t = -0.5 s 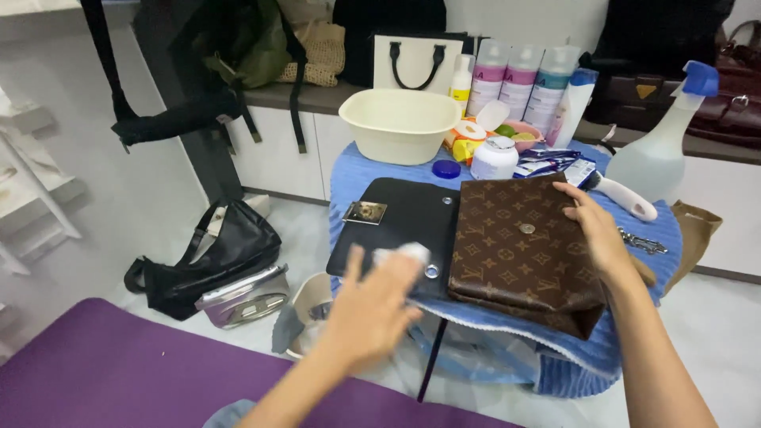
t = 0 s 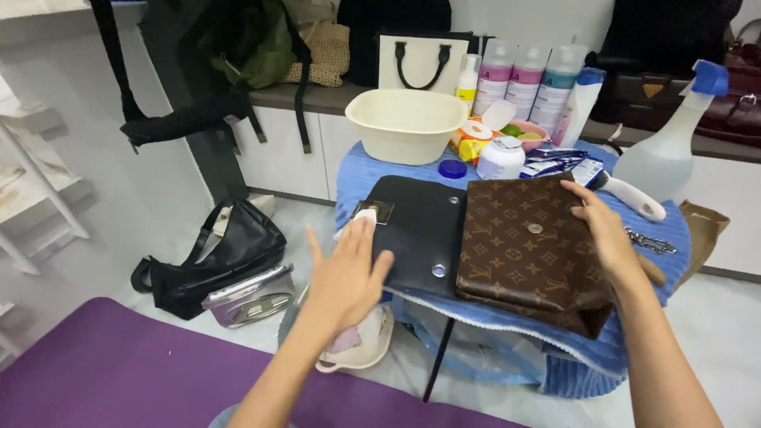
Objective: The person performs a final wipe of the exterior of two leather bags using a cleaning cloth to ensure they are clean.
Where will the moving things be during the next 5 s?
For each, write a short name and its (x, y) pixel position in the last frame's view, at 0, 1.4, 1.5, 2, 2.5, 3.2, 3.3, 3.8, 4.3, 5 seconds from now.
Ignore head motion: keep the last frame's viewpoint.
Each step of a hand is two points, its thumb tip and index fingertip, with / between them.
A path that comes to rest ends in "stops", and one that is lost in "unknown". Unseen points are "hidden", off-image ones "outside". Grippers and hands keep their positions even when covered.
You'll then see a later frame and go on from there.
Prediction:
white cleaning cloth: (364, 221) (425, 191) (404, 173) (454, 185) (406, 241) (441, 234) (436, 247) (323, 219) (457, 223) (448, 206)
left hand: (390, 252)/(370, 217) (441, 198)/(433, 198) (428, 174)/(415, 177) (479, 182)/(473, 187) (394, 240)/(414, 250) (464, 263)/(449, 233) (446, 271)/(447, 241) (315, 221)/(328, 218) (458, 224)/(462, 224) (455, 171)/(453, 160)
right hand: (590, 202)/(561, 181) (571, 212)/(556, 180) (570, 210)/(554, 179) (571, 205)/(554, 176) (574, 213)/(555, 181) (576, 212)/(558, 180) (576, 213)/(558, 181) (528, 200)/(512, 179) (449, 221)/(474, 231) (538, 204)/(550, 193)

